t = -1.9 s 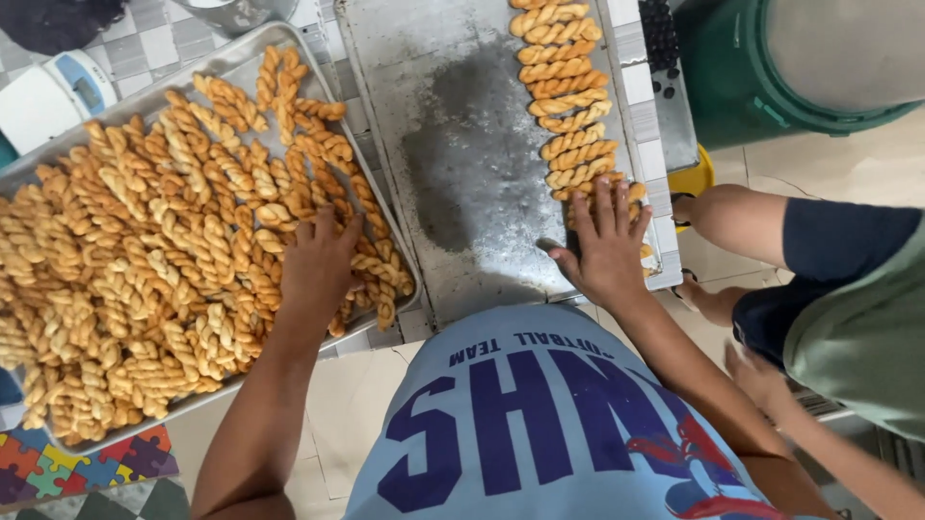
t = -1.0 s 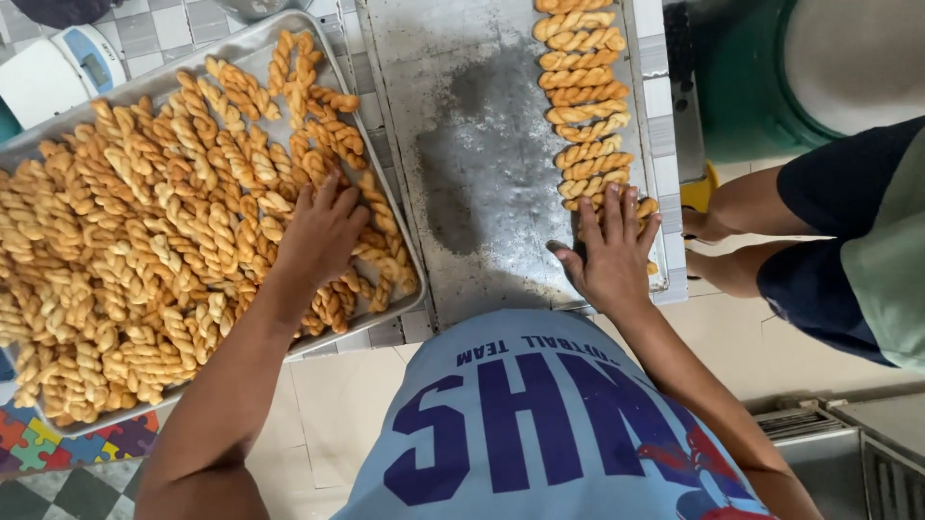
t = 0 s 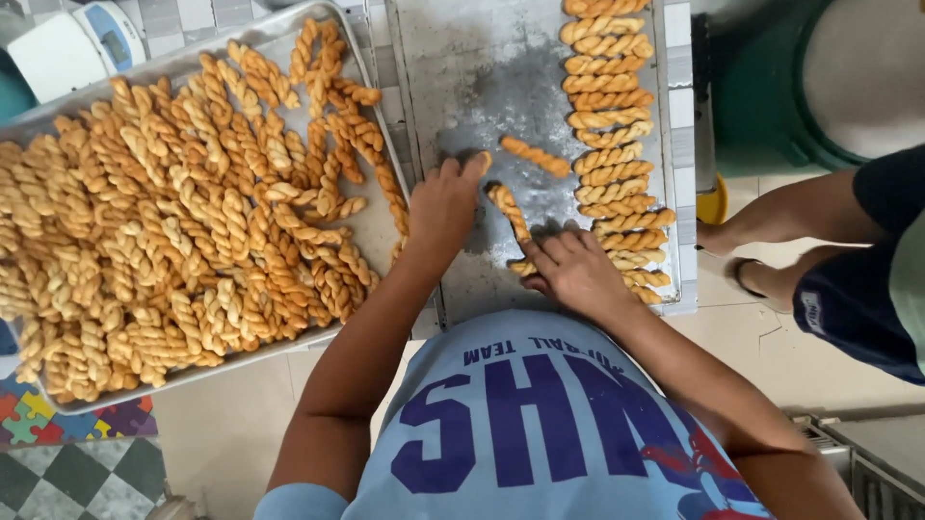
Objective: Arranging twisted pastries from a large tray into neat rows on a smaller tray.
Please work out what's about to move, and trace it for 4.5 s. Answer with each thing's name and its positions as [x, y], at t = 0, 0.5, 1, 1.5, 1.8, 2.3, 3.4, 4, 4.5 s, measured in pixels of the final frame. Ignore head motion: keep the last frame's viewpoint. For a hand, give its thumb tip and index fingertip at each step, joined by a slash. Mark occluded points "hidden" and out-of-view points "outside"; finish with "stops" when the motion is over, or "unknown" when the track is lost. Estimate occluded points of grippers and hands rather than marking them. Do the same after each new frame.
handful of twisted pastries: [513, 202] [527, 197] [532, 278] [544, 287] stops
handful of twisted pastries: hidden hidden hidden [349, 272] [337, 272] [330, 266] [526, 223] [513, 155] [520, 193]
left hand: [471, 194]/[476, 157] [523, 157]/[526, 154] [522, 237]/[533, 190] [409, 278]/[352, 223] [380, 272]/[366, 240] [367, 273]/[358, 260] [509, 244]/[501, 218] [517, 259]/[515, 236] [408, 240]/[369, 211]
right hand: [524, 283]/[526, 243] [505, 252]/[513, 236] [517, 305]/[519, 242] [525, 314]/[510, 260] [532, 325]/[516, 272] [532, 320]/[531, 257] [542, 219]/[533, 202] [535, 142]/[522, 131] [534, 180]/[525, 163]

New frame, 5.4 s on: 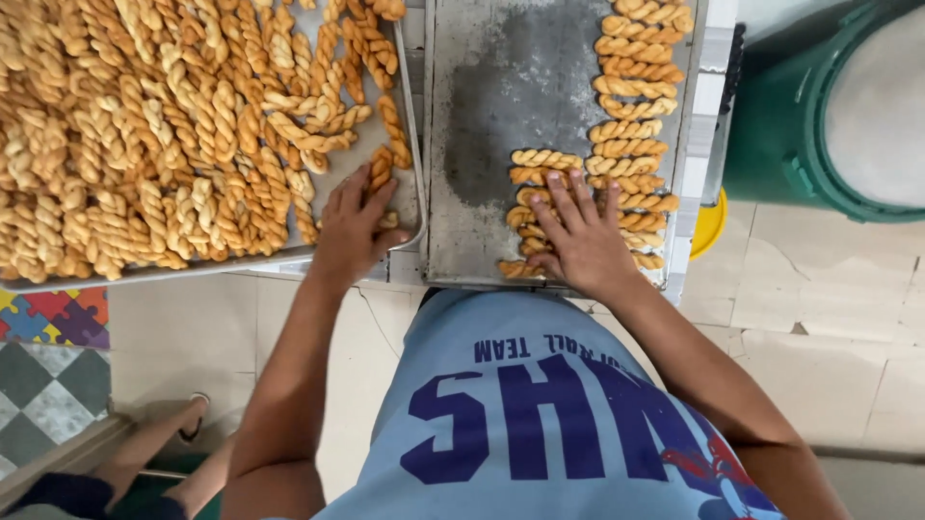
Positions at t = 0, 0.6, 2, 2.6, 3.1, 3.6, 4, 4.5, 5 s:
handful of twisted pastries: [382, 181] [521, 138] [551, 141] stops
handful of twisted pastries: hidden hidden [350, 34] [337, 46] [529, 36] [526, 48] [542, 59] [551, 47] [540, 62]
left hand: [408, 234]/[393, 184] [507, 173]/[503, 166] [421, 45]/[401, 0] [358, 56]/[350, 22] [552, 95]/[549, 17] [510, 44]/[520, 24] [516, 20]/outside [527, 44]/[528, 13] [469, 54]/[461, 48]
right hand: [526, 262]/[532, 198] [557, 212]/[575, 137] [533, 166]/[534, 96] [545, 144]/[566, 64] [578, 115]/[577, 60] [562, 106]/[557, 89] [580, 54]/[578, 15] [573, 25]/[583, 2] [546, 63]/outside

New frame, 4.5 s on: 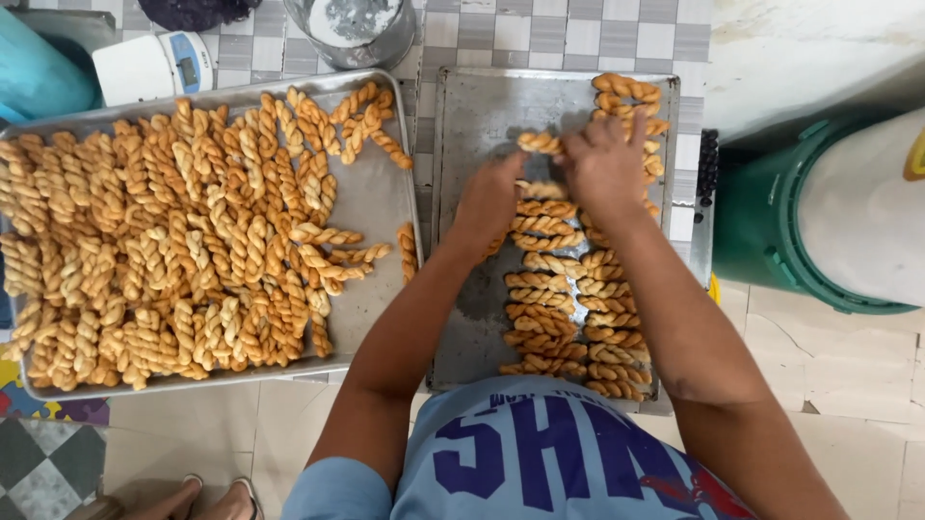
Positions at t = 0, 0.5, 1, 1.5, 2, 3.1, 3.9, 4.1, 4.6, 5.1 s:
handful of twisted pastries: [367, 120] [367, 120] [374, 112] [370, 129] [523, 110] [539, 119] [547, 117] [548, 106] stops
handful of twisted pastries: hidden hidden hidden hidden hidden hidden [291, 138] [291, 138] [291, 138] [265, 144]
left hand: [519, 183]/[519, 159] [469, 189]/[462, 184] [411, 134]/[352, 91] [380, 172]/[362, 110] [502, 127]/[516, 102] [525, 132]/[529, 113] [559, 97]/[560, 96] [497, 82]/[511, 74] [559, 89]/[565, 95] [315, 152]/[271, 127]
right hand: [559, 164]/[566, 147] [536, 199]/[540, 143] [519, 197]/[528, 150] [501, 231]/[512, 168] [547, 178]/[576, 116] [548, 150]/[553, 99] [546, 160]/[558, 108] [551, 157]/[549, 117] [552, 151]/[559, 102] [530, 165]/[545, 106]

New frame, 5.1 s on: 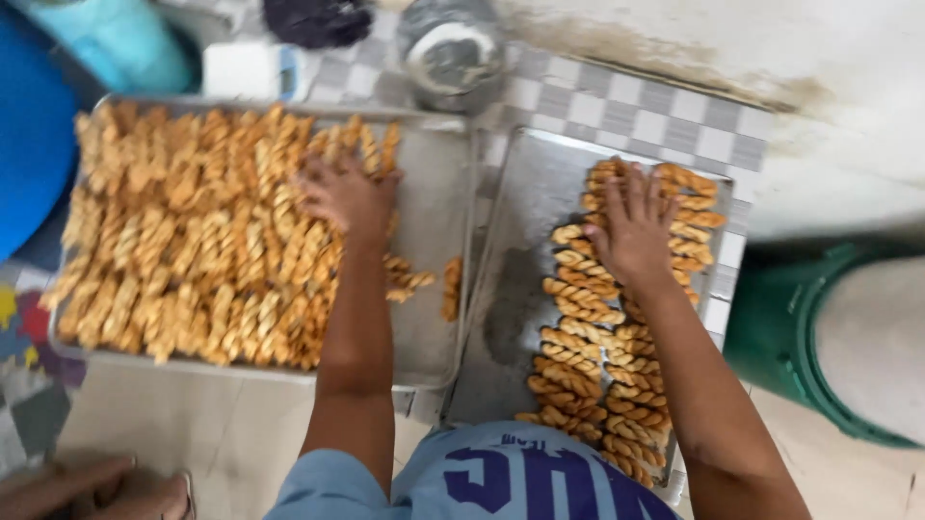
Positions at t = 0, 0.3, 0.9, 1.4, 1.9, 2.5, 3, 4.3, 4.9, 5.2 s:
handful of twisted pastries: [347, 159] [362, 156] [549, 164] [537, 164] [532, 173] [541, 164] stops
handful of twisted pastries: hidden hidden [406, 176] [406, 176] [406, 176] [431, 178] [443, 174] [527, 246] [535, 224] [539, 227]
left hand: [384, 174]/[352, 144] [392, 178]/[385, 159] [542, 189]/[556, 181] [511, 210]/[513, 193] [509, 181]/[516, 161] [458, 181]/[430, 150] [459, 177]/[448, 144] [518, 223]/[506, 213] [513, 248]/[509, 210] [527, 269]/[519, 212]
right hand: [583, 230]/[608, 180] [525, 273]/[536, 217] [561, 250]/[586, 197] [549, 209]/[569, 153] [524, 219]/[536, 162] [527, 202]/[545, 158] [514, 233]/[526, 173] [546, 239]/[556, 196] [550, 246]/[560, 195] [539, 268]/[564, 215]

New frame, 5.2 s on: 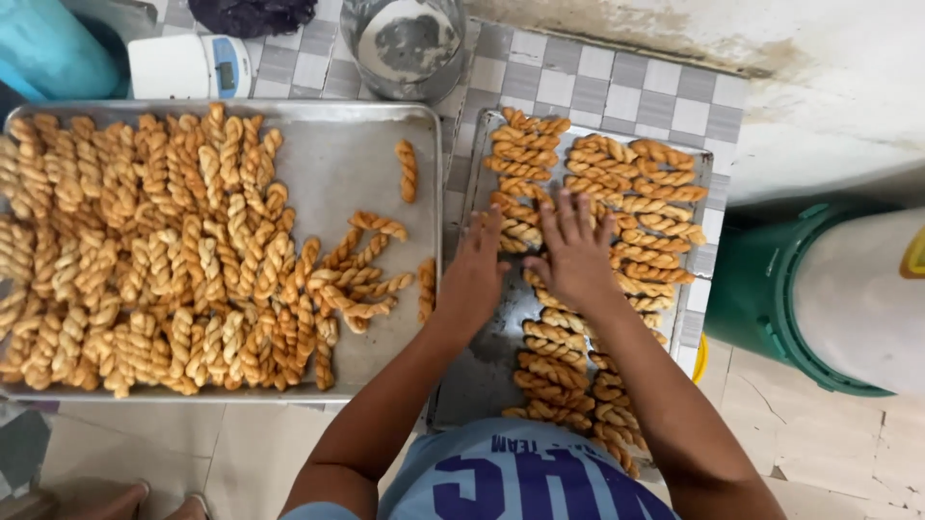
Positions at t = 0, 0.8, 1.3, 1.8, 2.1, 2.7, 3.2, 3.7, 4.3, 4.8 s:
handful of twisted pastries: [369, 243] [369, 243] [378, 242] [489, 276] [471, 313] [495, 280] stops
handful of twisted pastries: [358, 293] [358, 293] [358, 293] [358, 293] [358, 293] [396, 298] [380, 297] [368, 269] [440, 351] [469, 392]
left hand: [509, 264]/[496, 206] [445, 202]/[448, 178] [393, 255]/[380, 209] [478, 284]/[486, 258] [461, 304]/[460, 296] [398, 327]/[392, 270] [396, 312]/[390, 270] [386, 299]/[378, 256] [472, 358]/[452, 303] [470, 402]/[492, 370]
right hand: [523, 261]/[545, 203] [506, 277]/[503, 218] [496, 299]/[495, 245] [509, 289]/[505, 247] [519, 296]/[509, 268] [474, 349]/[487, 291] [520, 169]/[517, 127] [579, 111]/[572, 83] [516, 395]/[548, 350] [490, 401]/[503, 367]

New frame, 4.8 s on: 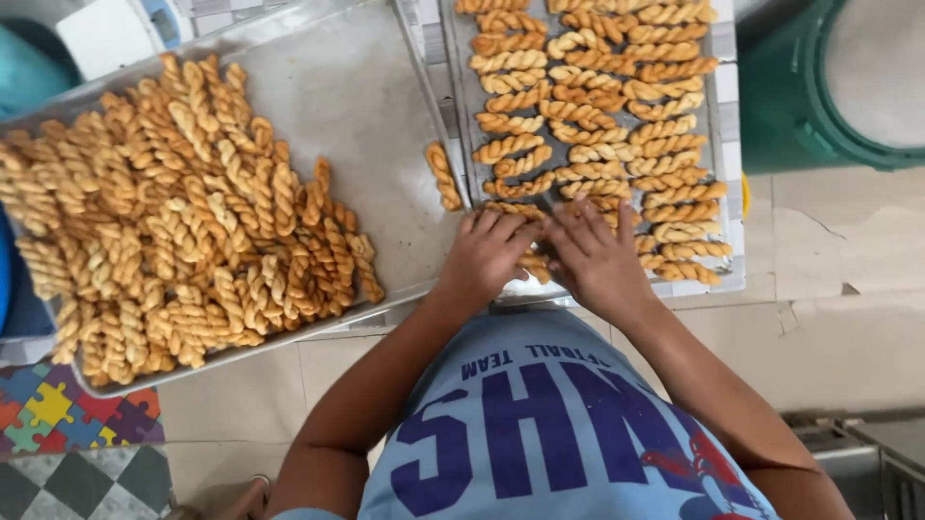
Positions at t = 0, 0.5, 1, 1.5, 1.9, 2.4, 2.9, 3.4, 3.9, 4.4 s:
small metal baking tray: [596, 133] [596, 133] [596, 133] [593, 131] [605, 108] [620, 84] [627, 70] [600, 60] [603, 51] [603, 51]
handful of twisted pastries: [520, 231] [504, 235] [510, 234] [531, 239] [555, 133] stops
pale twisted pastry: hidden hidden hidden [599, 271] [599, 271] [599, 271] [599, 271] [599, 271] [525, 185] [505, 177]
left hand: [525, 276]/[536, 232] [487, 282]/[483, 248] [496, 271]/[497, 264] [544, 293]/[543, 228] [529, 277]/[545, 238] [575, 246]/[596, 196] [553, 179]/[497, 123] [606, 232]/[611, 202] [520, 203]/[515, 182] [445, 182]/[420, 159]
right hand: [545, 265]/[546, 226] [519, 263]/[521, 236] [523, 248]/[514, 228] [630, 259]/[671, 200] [623, 271]/[653, 215] [617, 226]/[643, 175] [643, 211]/[657, 161] [636, 181]/[649, 118] [586, 190]/[586, 151] [536, 190]/[522, 159]

